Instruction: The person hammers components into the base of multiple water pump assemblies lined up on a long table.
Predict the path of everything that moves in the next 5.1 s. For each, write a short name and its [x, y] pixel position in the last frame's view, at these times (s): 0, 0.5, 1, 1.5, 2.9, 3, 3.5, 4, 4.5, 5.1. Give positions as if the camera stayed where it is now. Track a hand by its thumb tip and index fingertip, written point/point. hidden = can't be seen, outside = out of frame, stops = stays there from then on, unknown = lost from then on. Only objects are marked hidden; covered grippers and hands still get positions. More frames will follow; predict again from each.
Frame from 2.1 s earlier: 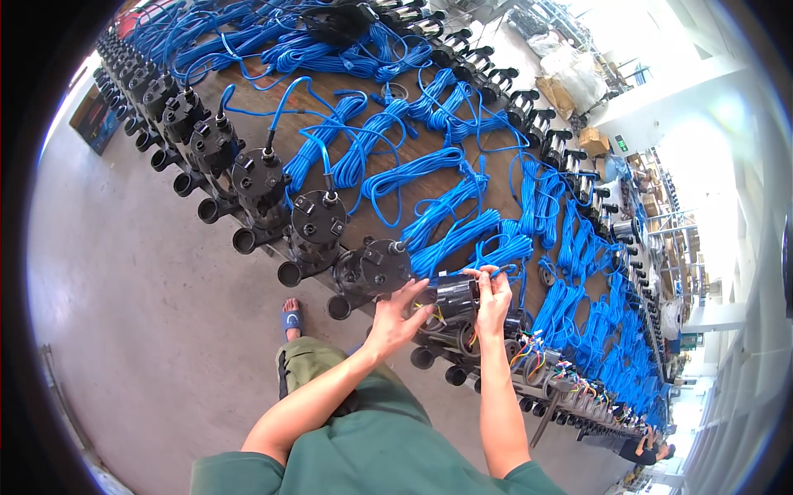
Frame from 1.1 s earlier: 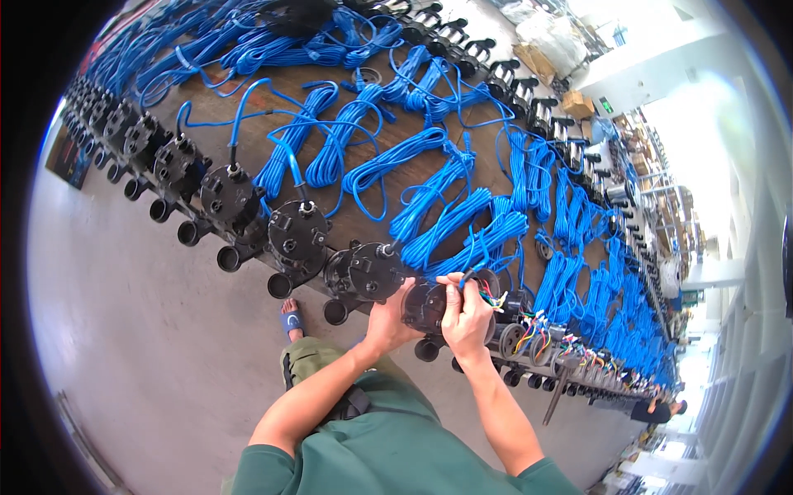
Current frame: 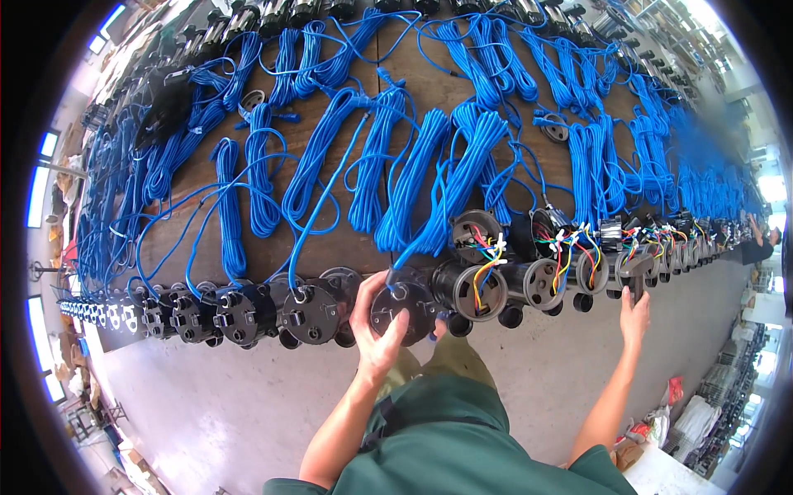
steel-headed hammer: [636, 270] [556, 316] [478, 300] [488, 301] [412, 308] [414, 308] [491, 333] [506, 326] [536, 313] [511, 326]
left hand: [406, 315]/[390, 277] [407, 312]/[391, 277] [416, 304]/[399, 272] [441, 322]/[391, 262] [432, 324]/[383, 265] [431, 324]/[377, 264] [420, 324]/[414, 322] [416, 327]/[407, 312] [429, 330]/[415, 311] [423, 334]/[410, 317]
right hand: [625, 290]/[641, 293] [533, 347]/[534, 342] [484, 345]/[496, 335] [466, 360]/[476, 340] [430, 347]/[445, 338] [435, 350]/[448, 342] [482, 366]/[486, 380] [496, 359]/[499, 374] [511, 350]/[514, 365] [493, 361]/[497, 372]

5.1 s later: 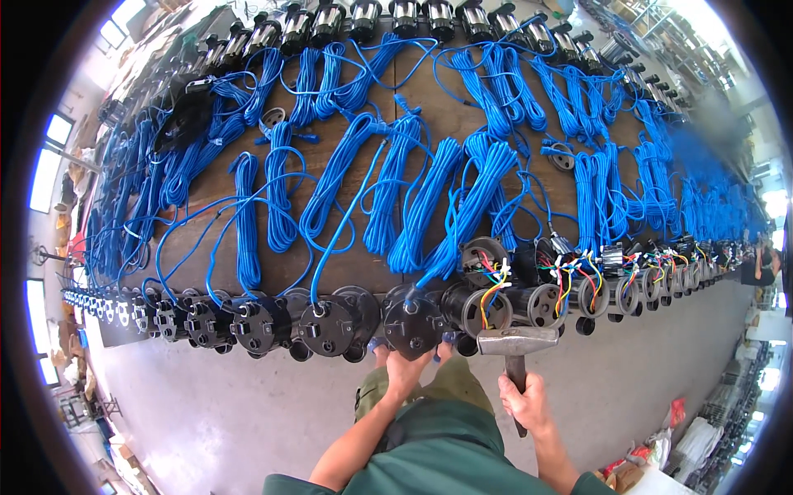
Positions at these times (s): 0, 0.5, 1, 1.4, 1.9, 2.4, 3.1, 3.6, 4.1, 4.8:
steel-headed hammer: [517, 346] [596, 344] [622, 289] [638, 292] [638, 292] [638, 292] [638, 292] [638, 292] [638, 292] [629, 291]
black pump cap with blue cable: [484, 260] [484, 260] [451, 255] [449, 246] [520, 263] [515, 272] [503, 280] [491, 302] [474, 304] [482, 319]
left hand: [431, 353]/[419, 337] [437, 377]/[429, 383] [439, 247]/[431, 244] [448, 250]/[447, 241] [501, 287]/[500, 270] [499, 312]/[489, 304] [499, 312]/[457, 284] [500, 324]/[459, 287] [489, 310]/[466, 273] [483, 328]/[463, 288]
right hand: [499, 379]/[502, 389] [589, 361]/[602, 363] [623, 307]/[635, 299] [588, 290]/[574, 287] [519, 208]/[501, 244] [511, 219]/[498, 255] [501, 229]/[503, 245] [480, 272]/[500, 276] [470, 288]/[476, 281] [630, 308]/[640, 311]

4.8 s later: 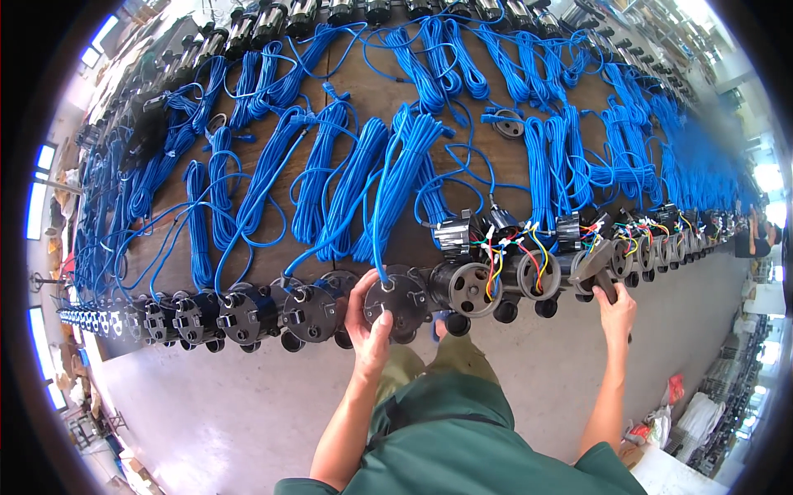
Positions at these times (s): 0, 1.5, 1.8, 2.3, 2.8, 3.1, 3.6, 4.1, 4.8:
steel-headed hammer: [596, 267] [474, 305] [473, 302] [487, 290] [406, 296] [498, 295] [394, 308] [469, 298] [479, 312]
black pump cap with blue cable: [395, 306] [405, 298] [407, 294] [416, 289] [409, 298] [413, 293] [406, 294] [403, 295] [401, 305]
left hand: [388, 315]/[376, 273] [403, 309]/[387, 268] [436, 331]/[382, 267] [437, 316]/[394, 266] [431, 321]/[390, 269] [431, 312]/[384, 271] [428, 314]/[383, 272] [421, 314]/[374, 268] [425, 326]/[410, 311]
right hand: [597, 287]/[610, 290] [472, 346]/[486, 339] [456, 353]/[466, 335] [482, 329]/[498, 319] [427, 332]/[448, 326] [484, 342]/[491, 327] [417, 343]/[439, 332] [480, 344]/[490, 338] [479, 343]/[483, 357]

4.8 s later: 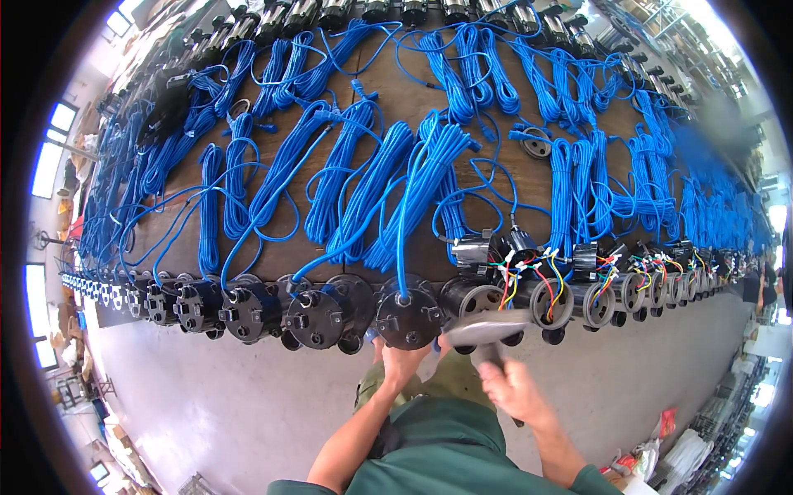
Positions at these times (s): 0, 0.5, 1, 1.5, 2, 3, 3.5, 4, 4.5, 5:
steel-headed hammer: [486, 333] [481, 338] [500, 346] [539, 324] [493, 347] [552, 332] [509, 343] [524, 344] [475, 355] [417, 318]
left hand: [430, 339]/[416, 322] [426, 341]/[418, 324] [421, 342]/[416, 327] [430, 337]/[418, 322] [426, 342]/[414, 323] [425, 342]/[418, 323] [428, 347]/[419, 327] [435, 350]/[383, 283] [440, 332]/[402, 281] [441, 332]/[405, 278]
right hand: [482, 365]/[485, 379] [483, 372]/[490, 388] [492, 380]/[496, 395] [511, 359]/[509, 382] [482, 380]/[489, 395] [526, 368]/[517, 383] [493, 374]/[500, 396] [504, 382]/[513, 386] [447, 390]/[464, 370] [435, 354]/[452, 341]

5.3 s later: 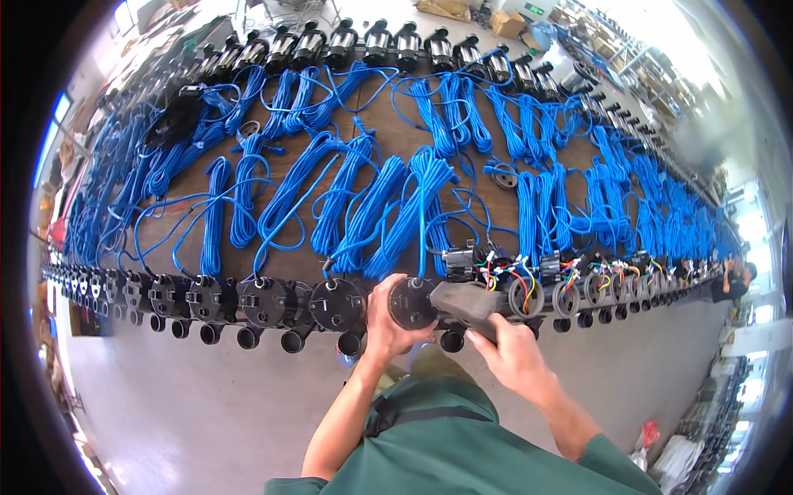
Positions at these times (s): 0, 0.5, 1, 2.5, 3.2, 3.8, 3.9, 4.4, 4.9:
steel-headed hammer: [471, 307] [498, 331] [489, 356] [579, 331] [603, 287] stops
black pump cap with blue cable: [460, 262] [460, 262] [460, 262] [460, 262] [460, 239] [488, 250] [494, 248] [498, 258] [486, 280]
left hand: [430, 322]/[403, 277] [407, 360]/[378, 330] [417, 348]/[404, 330] [405, 368]/[389, 367] [457, 245]/[454, 221] [475, 268]/[476, 256] [489, 268]/[489, 267] [517, 293]/[498, 297] [474, 299]/[465, 283]
right hand: [471, 335]/[483, 330] [484, 358]/[493, 365] [473, 371]/[487, 372] [575, 339]/[589, 341] [596, 289]/[601, 278] [493, 219]/[464, 236] [502, 212]/[474, 230] [502, 218]/[479, 239] [485, 243]/[477, 255]

